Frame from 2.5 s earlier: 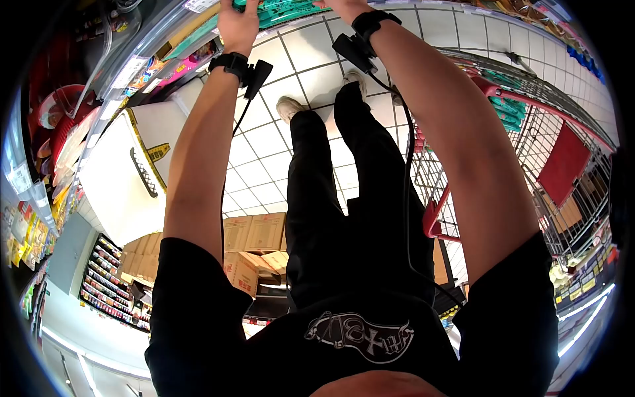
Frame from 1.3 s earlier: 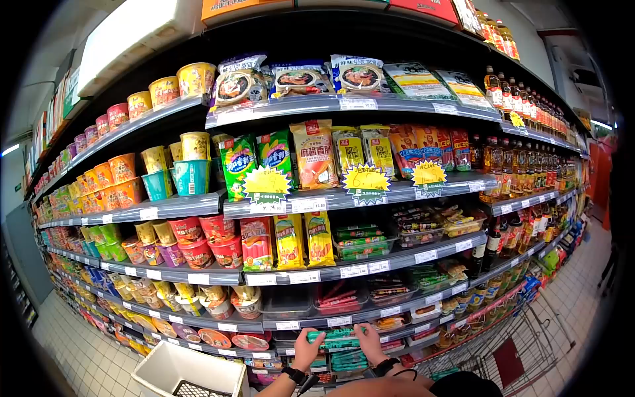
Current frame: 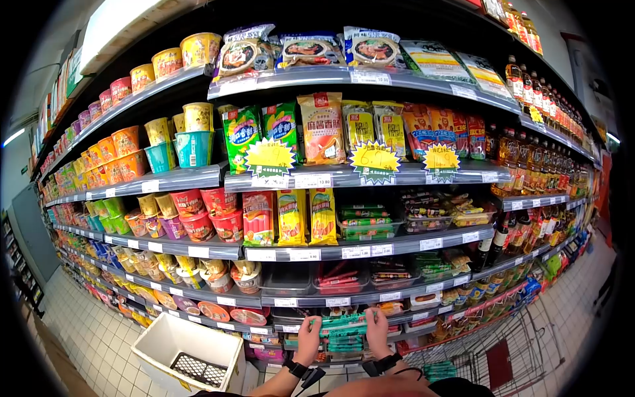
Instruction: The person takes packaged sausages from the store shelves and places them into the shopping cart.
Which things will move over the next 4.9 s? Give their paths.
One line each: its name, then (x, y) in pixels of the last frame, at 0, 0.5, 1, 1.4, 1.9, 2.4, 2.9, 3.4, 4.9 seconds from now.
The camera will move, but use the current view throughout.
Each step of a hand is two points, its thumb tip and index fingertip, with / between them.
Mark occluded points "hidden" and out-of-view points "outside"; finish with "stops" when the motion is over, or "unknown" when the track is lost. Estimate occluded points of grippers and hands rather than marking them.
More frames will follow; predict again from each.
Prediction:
bunch of teal packaged sausages: (343, 325) (339, 327) (334, 317) (333, 282) (328, 268) (345, 274) (372, 284) (351, 292) (330, 302)
left hand: (319, 316)/(321, 316) (315, 317)/(315, 318) (311, 307)/(309, 307) (309, 276)/(308, 273) (297, 256)/(299, 252) (311, 262)/(319, 260) (348, 273)/(348, 269) (328, 286)/(326, 285) (295, 289)/(305, 289)
right hand: (367, 308)/(365, 310) (359, 310)/(359, 311) (355, 305)/(355, 303) (356, 270)/(359, 262) (359, 253)/(358, 248) (377, 257)/(376, 251) (405, 265)/(401, 269) (384, 272)/(379, 270) (363, 283)/(356, 281)

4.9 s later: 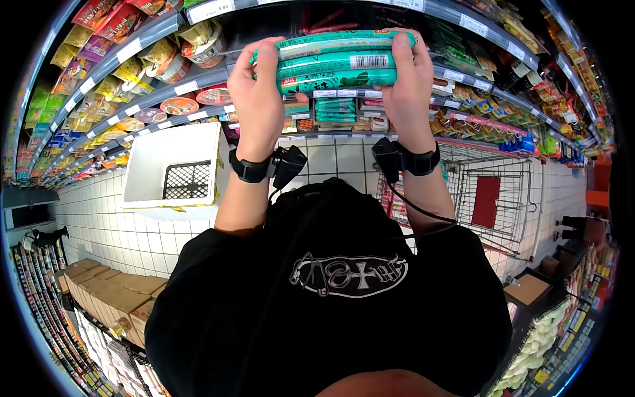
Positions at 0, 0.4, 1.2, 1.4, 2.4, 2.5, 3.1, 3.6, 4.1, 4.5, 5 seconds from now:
bunch of teal packaged sausages: (335, 62) (352, 63) (292, 62) (291, 61) (323, 85) (320, 79) (290, 72) (277, 70) (295, 57) (295, 59) (284, 64)
left hand: (264, 40)/(285, 39) (303, 44)/(316, 44) (300, 54)/(307, 42) (299, 51)/(308, 35) (343, 98)/(336, 92) (337, 95)/(336, 86) (289, 71)/(285, 48) (294, 64)/(293, 51) (244, 55)/(254, 47) (259, 61)/(258, 51) (242, 68)/(247, 63)
right hand: (403, 36)/(386, 31) (419, 32)/(399, 32) (348, 69)/(338, 57) (337, 70)/(329, 54) (328, 77)/(319, 59) (332, 65)/(330, 47) (337, 63)/(330, 49) (322, 64)/(312, 49) (345, 43)/(331, 33) (347, 43)/(337, 36) (334, 43)/(324, 39)

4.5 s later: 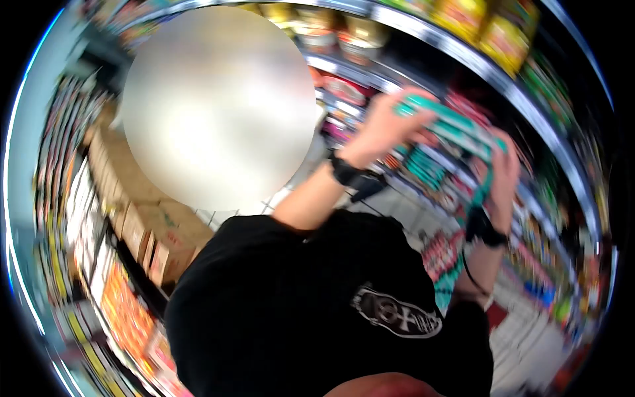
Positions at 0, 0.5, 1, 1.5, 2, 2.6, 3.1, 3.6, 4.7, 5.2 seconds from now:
bunch of teal packaged sausages: (452, 127) (442, 125) (442, 119) (454, 156) (463, 147) (467, 152) (467, 158) (479, 157) (509, 179) (511, 172)
left hand: (431, 111)/(431, 99) (418, 107)/(419, 103) (411, 95)/(414, 99) (425, 123)/(427, 128) (440, 120)/(441, 93) (446, 125)/(447, 94) (452, 126)/(453, 106) (462, 131)/(460, 113) (497, 135)/(495, 138) (499, 127)/(494, 134)
right hand: (494, 144)/(488, 130) (486, 136)/(478, 124) (499, 139)/(487, 126) (533, 146)/(520, 154) (509, 145)/(507, 148) (515, 159)/(514, 157) (519, 165)/(509, 163) (512, 173)/(516, 163) (543, 197)/(537, 187) (548, 187)/(541, 177)

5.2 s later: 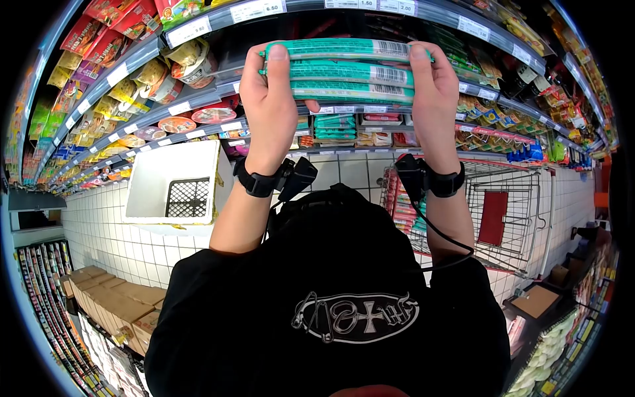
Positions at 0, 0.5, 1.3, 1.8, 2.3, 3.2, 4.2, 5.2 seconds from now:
bunch of teal packaged sausages: (347, 70) (341, 61) (342, 53) (344, 64) (361, 67) (276, 93) (287, 151) (411, 223)
left hand: (277, 44)/(294, 53) (270, 36)/(287, 51) (273, 28)/(289, 39) (288, 41)/(295, 51) (298, 34)/(313, 51) (212, 76)/(232, 82) (233, 123)/(243, 137) (377, 204)/(379, 199)
right hand: (414, 46)/(403, 45) (405, 30)/(388, 36) (397, 32)/(392, 32) (396, 49)/(387, 47) (410, 57)/(403, 54) (329, 63)/(330, 59) (331, 137)/(334, 127) (449, 208)/(456, 193)

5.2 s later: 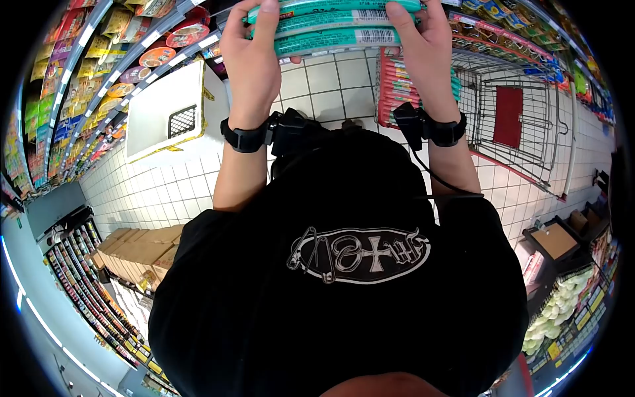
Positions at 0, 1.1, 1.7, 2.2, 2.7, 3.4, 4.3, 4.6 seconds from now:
bunch of teal packaged sausages: (333, 25) (390, 21) (400, 33) (408, 38) (411, 48) (422, 43) outside outside
left hand: (267, 3)/(278, 3) outside outside outside/(348, 2) outside/(353, 10) outside/(364, 3) outside outside
right hand: (388, 6)/outside (444, 12)/outside (461, 21)/(454, 7) (458, 22)/(450, 16) (456, 28)/(450, 26) (465, 32)/(460, 26) (435, 0)/outside outside

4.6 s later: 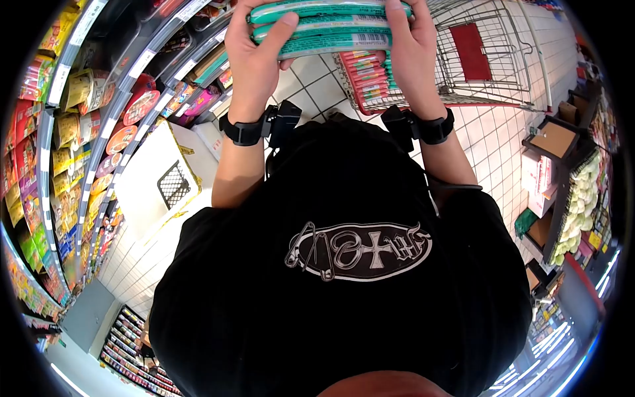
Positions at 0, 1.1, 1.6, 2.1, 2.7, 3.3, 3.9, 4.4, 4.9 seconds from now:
bunch of teal packaged sausages: (332, 28) (428, 65) (405, 65) (404, 65) (402, 64) (401, 67) (395, 50) stops
left hand: (288, 10)/(281, 3) (417, 55)/(416, 55) (401, 65)/(394, 63) (396, 70)/(388, 64) (395, 71)/(383, 61) (391, 71)/(382, 65) (397, 49)/(398, 47) (288, 101)/(290, 96) (254, 105)/(254, 101)
right hand: (390, 2)/(383, 2) (444, 57)/(443, 58) (415, 63)/(417, 63) (415, 60)/(416, 61) (415, 67)/(420, 60) (416, 69)/(419, 65) (422, 65)/(424, 59) (371, 32)/(365, 30) (283, 55)/(283, 49)

